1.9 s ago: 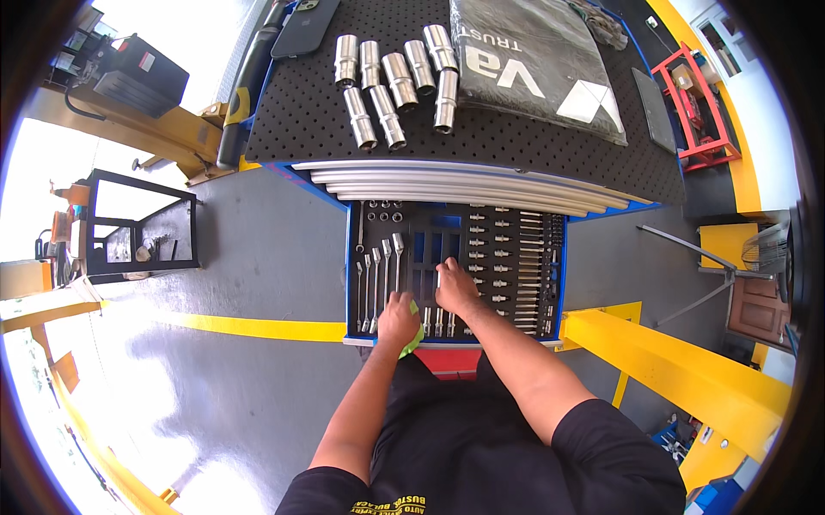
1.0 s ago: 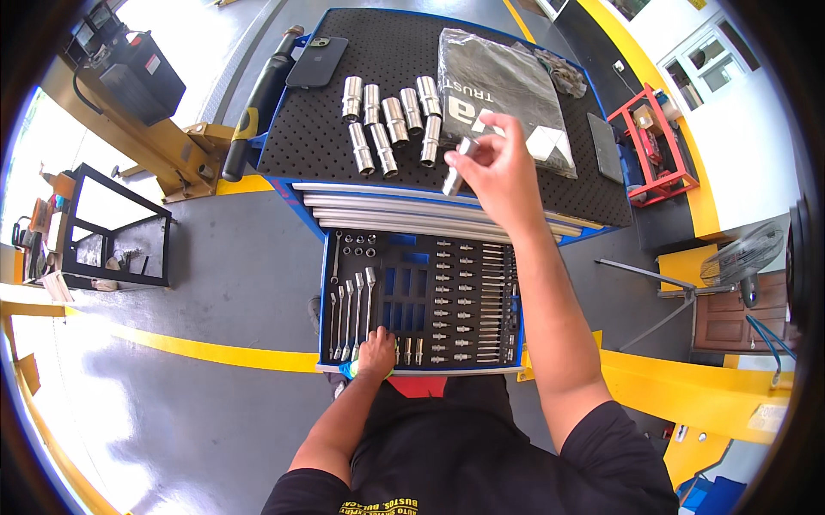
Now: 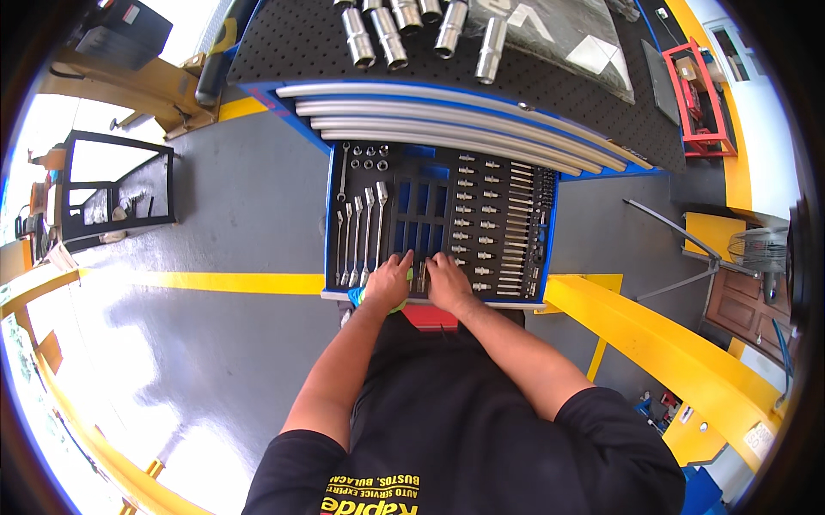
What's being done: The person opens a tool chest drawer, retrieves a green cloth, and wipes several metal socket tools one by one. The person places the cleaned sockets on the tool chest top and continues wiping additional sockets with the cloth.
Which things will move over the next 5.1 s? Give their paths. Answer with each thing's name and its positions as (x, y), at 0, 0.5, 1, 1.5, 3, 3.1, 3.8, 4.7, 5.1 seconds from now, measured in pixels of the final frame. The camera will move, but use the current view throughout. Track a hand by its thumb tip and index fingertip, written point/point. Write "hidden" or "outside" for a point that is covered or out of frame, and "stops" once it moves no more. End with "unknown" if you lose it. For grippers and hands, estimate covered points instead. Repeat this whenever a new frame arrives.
green, blue and black cloth: (361, 297) (364, 296) (394, 300) (402, 289) outside outside (341, 344) (330, 328) (334, 325)
slim chrome deep socket: (491, 49) (491, 49) (491, 49) hidden (521, 86) (527, 88) outside outside outside
pair of chrome sockets: (423, 277) (432, 250) (447, 203) (477, 108) outside stops
left hand: (403, 280)/(409, 255) (408, 273)/(409, 263) (405, 279)/(409, 263) (415, 274)/(416, 259) outside outside (310, 317)/(323, 313) (319, 310)/(317, 300) (332, 293)/(320, 282)
right hand: (435, 282)/(428, 260) (423, 281)/(423, 262) (421, 280)/(423, 267) (488, 93)/(486, 75) (502, 110)/(515, 66) (512, 113)/(524, 68) outside (529, 301)/(529, 297) (532, 256)/(530, 257)

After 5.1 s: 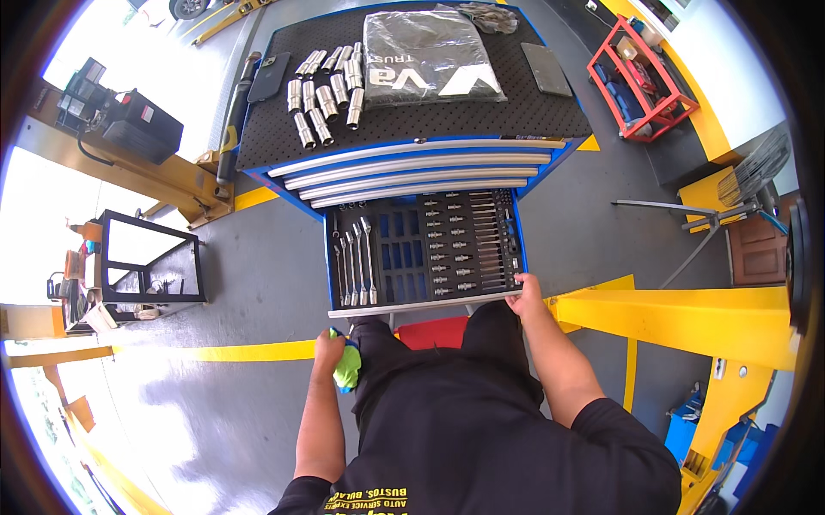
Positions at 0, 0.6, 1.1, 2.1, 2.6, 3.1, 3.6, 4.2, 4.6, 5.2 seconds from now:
green, blue and black cloth: (347, 366) hidden hidden (347, 368) (302, 349) (245, 320) (351, 197) (361, 194) (362, 213) (367, 224)
blue tool drawer: (424, 251) hidden hidden (402, 181) stops
large chrome deep socket: (355, 108) (355, 108) (355, 108) (355, 108) (355, 108) (355, 111) (391, 154) (353, 200) hidden hidden
left hand: (341, 337)/(331, 331) (368, 337)/(367, 345) (353, 291)/(354, 301) (333, 332)/(336, 341) (362, 369)/(364, 378) (230, 297)/(239, 302) (319, 200)/(333, 186) (335, 200)/(357, 178) (327, 183)/(360, 172) (360, 206)/(357, 200)
right hand: (513, 273)/(513, 275) (528, 383)/(532, 387) (493, 278)/(497, 282) (517, 277)/(522, 272) (494, 182)/(489, 172) (349, 135)/(368, 107) (409, 162)/(401, 151) (375, 243)/(370, 203) (391, 195)/(369, 183) (371, 246)/(364, 209)

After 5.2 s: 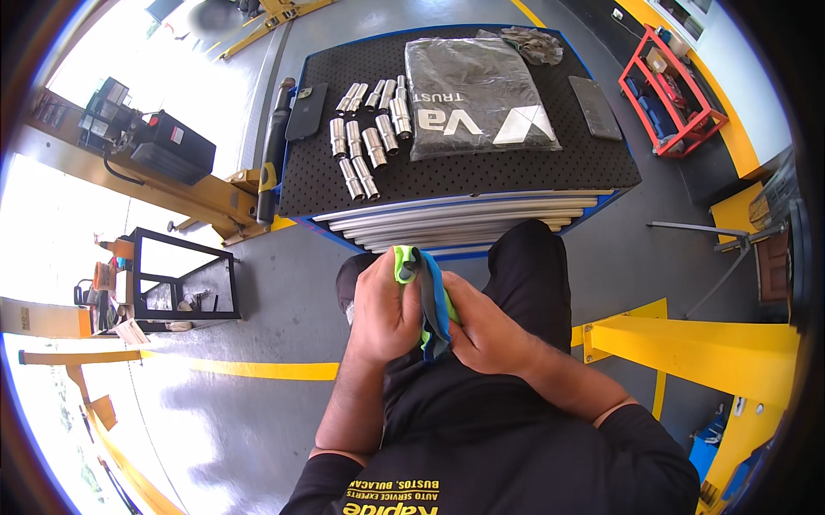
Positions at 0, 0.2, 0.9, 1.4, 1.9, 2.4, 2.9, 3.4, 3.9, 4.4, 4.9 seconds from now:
green, blue and black cloth: (425, 296) (439, 316) (456, 308) (458, 314) (463, 313) (453, 315) (432, 291) (438, 273) (446, 238) (446, 273) (480, 297)
large chrome deep socket: hidden hidden hidden hidden hidden hidden hidden hidden hidden (448, 266) (480, 284)
left hand: (418, 276)/(414, 269) (427, 295)/(423, 284) (438, 293)/(435, 276) (445, 302)/(436, 285) (445, 303)/(435, 286) (422, 311)/(421, 288) (407, 308)/(389, 266) (425, 286)/(413, 273) (440, 255)/(428, 237) (421, 260)/(416, 247) (440, 270)/(443, 271)
right hand: (430, 319)/(422, 279) (445, 305)/(429, 282) (459, 271)/(444, 267) (457, 274)/(450, 277) (464, 270)/(455, 274) (463, 270)/(449, 274) (453, 297)/(454, 268) (450, 283)/(449, 260) (454, 248)/(459, 241) (450, 249)/(435, 246) (501, 264)/(467, 256)

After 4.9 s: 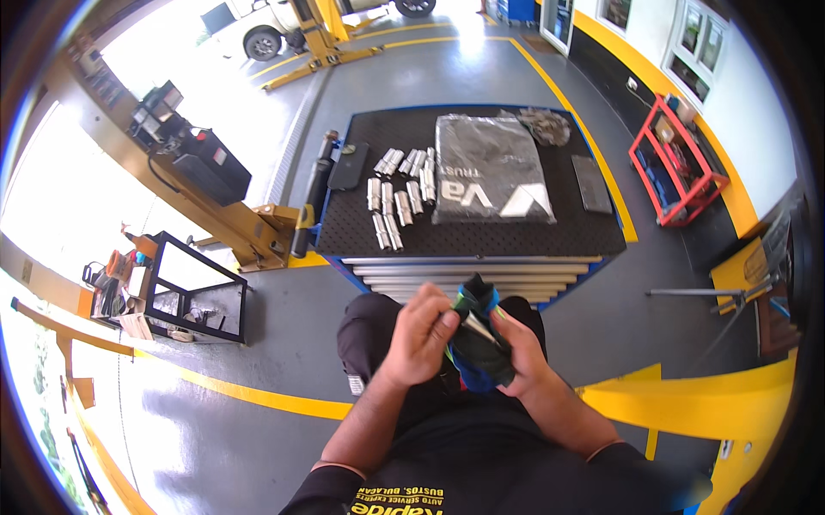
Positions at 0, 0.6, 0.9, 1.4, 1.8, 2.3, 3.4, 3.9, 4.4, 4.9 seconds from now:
green, blue and black cloth: (478, 335) (454, 309) (454, 319) (451, 304) (459, 307) (477, 308) (459, 308) (464, 313) (456, 313) (459, 303)
large chrome deep socket: (480, 328) (457, 312) (422, 309) (437, 315) (448, 320) (450, 314) (453, 333) (454, 321) (447, 327) (454, 318)
left hand: (449, 309)/(451, 310) (460, 324)/(444, 291) (424, 308)/(412, 284) (429, 314)/(420, 301) (456, 324)/(440, 311) (447, 324)/(426, 309) (458, 338)/(447, 320) (448, 338)/(439, 316) (450, 339)/(449, 327) (450, 330)/(439, 310)
right hand: (497, 309)/(471, 302) (479, 299)/(458, 288) (481, 304)/(458, 293) (475, 315)/(458, 291) (471, 321)/(462, 298) (518, 279)/(486, 278) (475, 320)/(460, 297) (487, 297)/(466, 292) (467, 315)/(458, 298) (484, 290)/(468, 288)

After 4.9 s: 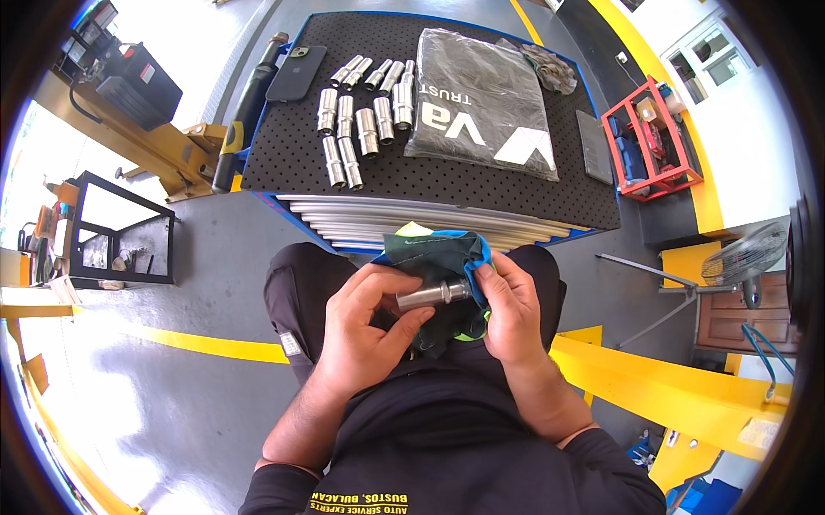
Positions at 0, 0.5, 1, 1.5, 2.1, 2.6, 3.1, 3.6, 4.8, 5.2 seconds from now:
green, blue and black cloth: (442, 277) (435, 286) (438, 291) (441, 292) (443, 292) (442, 298) (445, 292) (441, 285) (437, 295) (440, 287)
large chrome deep socket: (433, 296) (429, 310) (427, 312) (424, 310) (431, 310) (435, 313) (434, 304) (430, 310) (431, 311) (440, 311)
left hand: (427, 311)/(415, 285) (424, 319)/(422, 298) (426, 320)/(423, 301) (428, 319)/(419, 300) (428, 321)/(420, 302) (423, 322)/(430, 313) (428, 317)/(426, 283) (430, 320)/(425, 297) (426, 322)/(435, 310) (428, 321)/(437, 313)
right hand: (479, 265)/(454, 257) (455, 302)/(443, 275) (457, 308)/(447, 272) (458, 306)/(449, 273) (461, 294)/(446, 286) (460, 308)/(448, 284) (463, 287)/(449, 278) (466, 297)/(450, 278) (461, 308)/(448, 279) (462, 290)/(449, 281)

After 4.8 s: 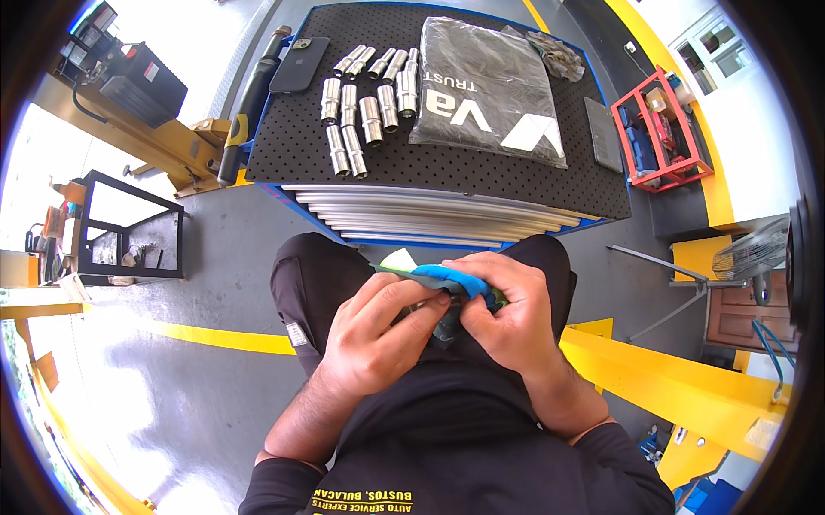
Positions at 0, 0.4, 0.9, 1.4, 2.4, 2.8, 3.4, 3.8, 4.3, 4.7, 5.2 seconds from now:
green, blue and black cloth: (442, 283) (445, 276) (441, 270) (441, 280) (451, 279) (447, 279) (446, 284) (456, 274) (441, 288) (466, 255) (441, 318)
large chrome deep socket: (436, 300) (444, 300) (434, 293) (430, 304) (447, 294) (442, 304) (437, 305) (467, 302) (438, 314) (431, 275) (429, 297)
left hand: (431, 312)/(439, 299) (432, 311)/(441, 302) (436, 311)/(425, 274) (432, 312)/(428, 286) (435, 307)/(439, 292) (429, 313)/(436, 309) (439, 313)/(431, 290) (445, 315)/(438, 303) (439, 319)/(430, 302) (414, 290)/(404, 263) (431, 308)/(430, 280)
right hand: (466, 297)/(453, 267) (468, 279)/(454, 270) (471, 277)/(457, 266) (470, 300)/(454, 263) (475, 269)/(456, 271) (479, 285)/(458, 271) (472, 306)/(460, 266) (492, 270)/(472, 260) (475, 307)/(457, 274) (539, 232)/(482, 235) (441, 274)/(423, 279)

